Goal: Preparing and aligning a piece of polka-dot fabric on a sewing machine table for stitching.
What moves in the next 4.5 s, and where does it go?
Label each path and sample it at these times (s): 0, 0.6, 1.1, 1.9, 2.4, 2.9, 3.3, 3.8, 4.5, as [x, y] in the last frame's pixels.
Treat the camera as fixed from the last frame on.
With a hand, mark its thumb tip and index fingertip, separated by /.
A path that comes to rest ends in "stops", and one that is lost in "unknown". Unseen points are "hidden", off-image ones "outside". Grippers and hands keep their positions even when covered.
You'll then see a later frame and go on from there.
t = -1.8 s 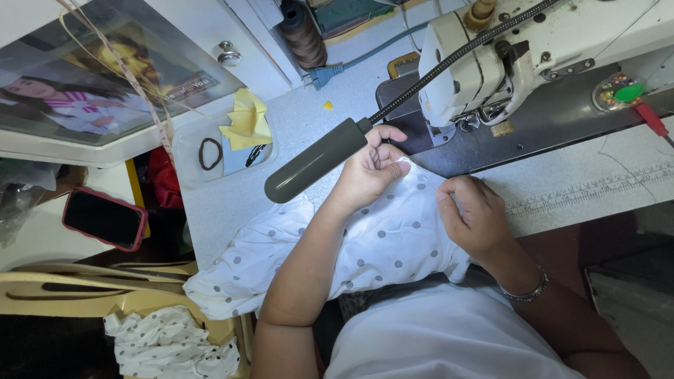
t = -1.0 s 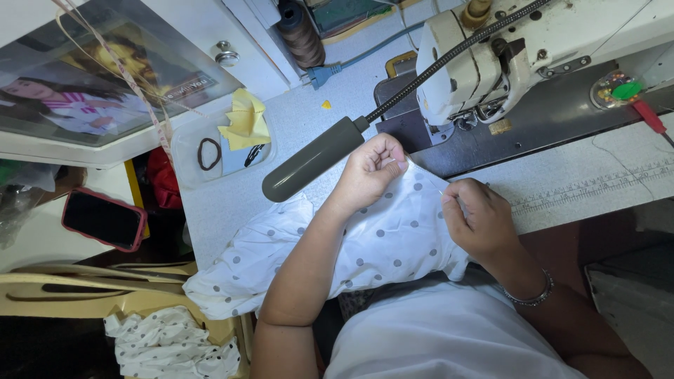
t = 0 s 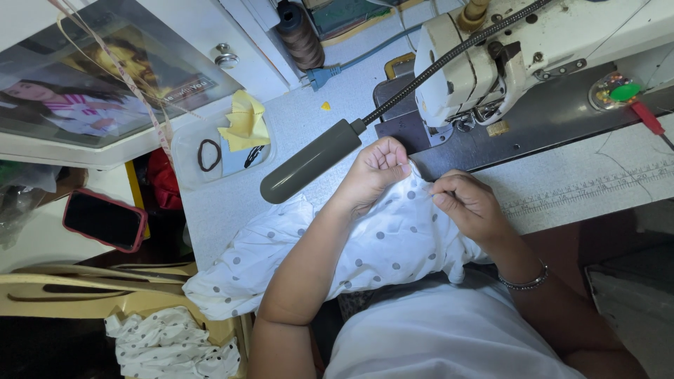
left hand: [413, 167]/[406, 159] [408, 165]/[402, 153] [406, 162]/[400, 149] [409, 167]/[403, 151] [408, 165]/[402, 146] [407, 166]/[404, 147] [405, 170]/[416, 165] [416, 176]/[417, 164] [419, 175]/[424, 169]
right hand: [435, 191]/[431, 193] [439, 188]/[438, 191] [439, 182]/[435, 187] [439, 185]/[438, 193] [434, 195]/[440, 188] [439, 186]/[440, 181] [437, 186]/[438, 182] stops

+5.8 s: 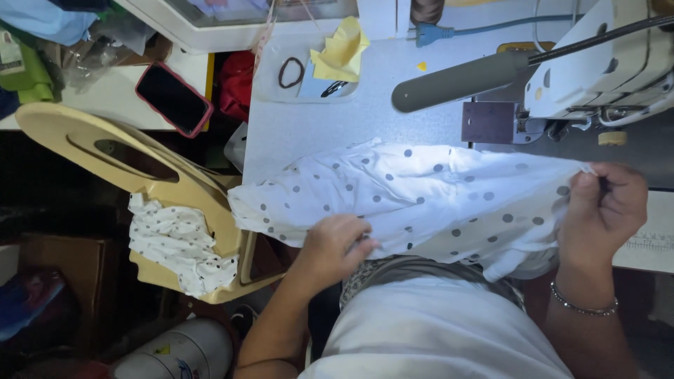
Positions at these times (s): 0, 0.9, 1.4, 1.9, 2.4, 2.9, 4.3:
white polka-dot fabric: [405, 202] [409, 196] [431, 223] [506, 234] [535, 287] [469, 344] [440, 203]
left hand: [378, 241]/[368, 242] [371, 242]/[371, 239] [352, 178]/[354, 178] [393, 229]/[395, 229] [399, 354]/[403, 349] outside [393, 136]/[387, 135]
right hand: [588, 171]/[598, 171] [586, 150]/[596, 146] [610, 234]/[617, 227] [655, 209]/[666, 207] unknown

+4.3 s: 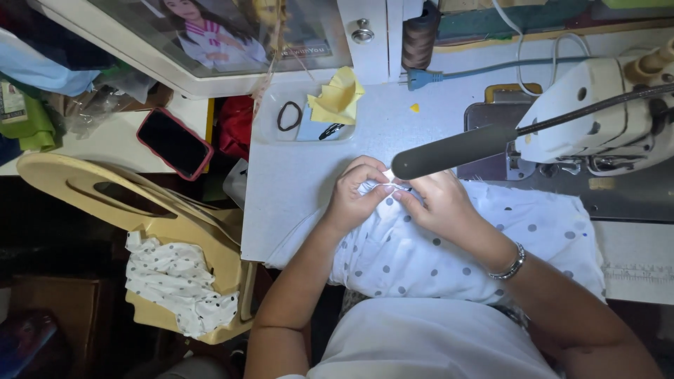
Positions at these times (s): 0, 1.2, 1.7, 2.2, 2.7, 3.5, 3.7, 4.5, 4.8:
white polka-dot fabric: [442, 251] [434, 254] [446, 257] [446, 252] [416, 253] [406, 229] [405, 228] [394, 248] [407, 243]
left hand: [392, 185]/[386, 184] [388, 198]/[388, 189] [348, 305]/[348, 297] [385, 310]/[374, 315] [241, 248]/[235, 230] [370, 302]/[369, 283] [358, 295]/[354, 287] [222, 303]/[224, 292] [254, 213]/[239, 188]
right hand: [397, 192]/[397, 182] [401, 181]/[400, 177] [426, 160]/[424, 159] [429, 154]/[430, 157] [432, 155]/[434, 157] [439, 144]/[449, 137] [440, 142]/[450, 143] [441, 159]/[447, 155] [452, 158]/[454, 140]

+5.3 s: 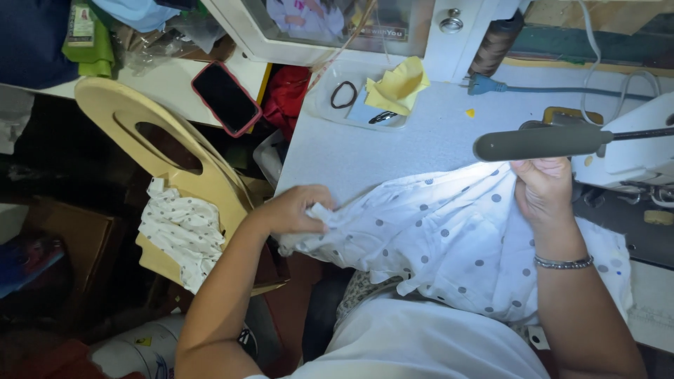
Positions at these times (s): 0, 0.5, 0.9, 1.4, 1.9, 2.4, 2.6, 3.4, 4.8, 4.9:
white polka-dot fabric: [463, 240] [442, 234] [424, 230] [437, 237] [439, 233] [461, 268] [476, 304] [444, 234] stops
left hand: [323, 232]/[330, 216] [259, 203]/[256, 199] [265, 132]/[266, 125] [440, 171]/[444, 166] [439, 163]/[439, 166] [399, 184]/[407, 184] [368, 208]/[372, 210] [422, 147]/[424, 147] [424, 147]/[439, 141] [425, 147]/[440, 141]
right hand: [510, 155]/[518, 138] [488, 161]/[488, 146] [444, 169]/[444, 170] [444, 169]/[446, 170] [557, 247]/[574, 230] [660, 330]/outside outside [621, 261]/[627, 250] outside outside

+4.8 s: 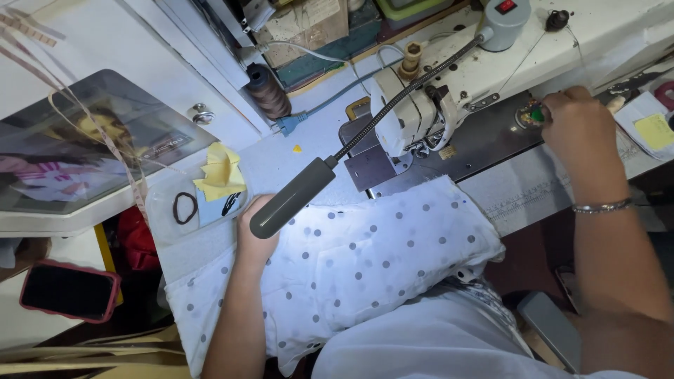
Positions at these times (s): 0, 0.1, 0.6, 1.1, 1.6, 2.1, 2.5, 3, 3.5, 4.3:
right hand: [552, 115]/[547, 110] [550, 117]/[544, 109] [529, 117]/[536, 118] [538, 109]/[541, 107] [552, 107]/[543, 104] [543, 115]/[554, 111] [552, 118]/[559, 117] [551, 110]/[564, 116] [553, 122]/[555, 115] [540, 131]/[539, 137]

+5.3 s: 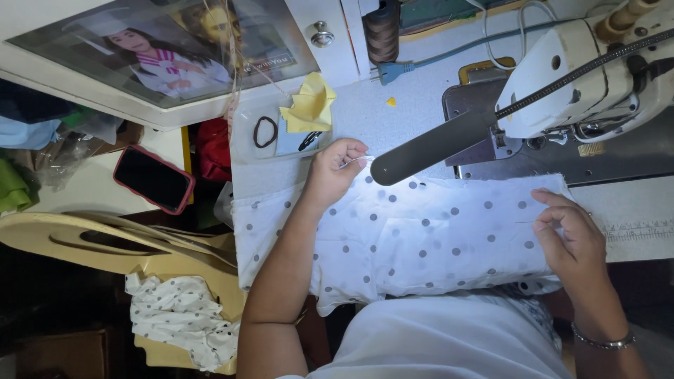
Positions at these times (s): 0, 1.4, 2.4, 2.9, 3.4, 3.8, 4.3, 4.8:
green-headed sewing pin: [526, 222] [381, 186] [370, 191] hidden hidden hidden hidden [368, 186]
left hand: [362, 160]/[366, 152] [356, 184]/[374, 162] [358, 183]/[373, 164] [356, 185]/[368, 166] [354, 182]/[368, 164] [356, 181]/[372, 169] [353, 181]/[369, 167] [357, 178]/[369, 154]
right hand: [540, 224]/[538, 224] [387, 185]/[387, 193] [374, 194]/[376, 199] [376, 197]/[375, 203] [372, 193]/[375, 200] [371, 191]/[374, 199] [372, 192]/[374, 201] [371, 192]/[373, 193]

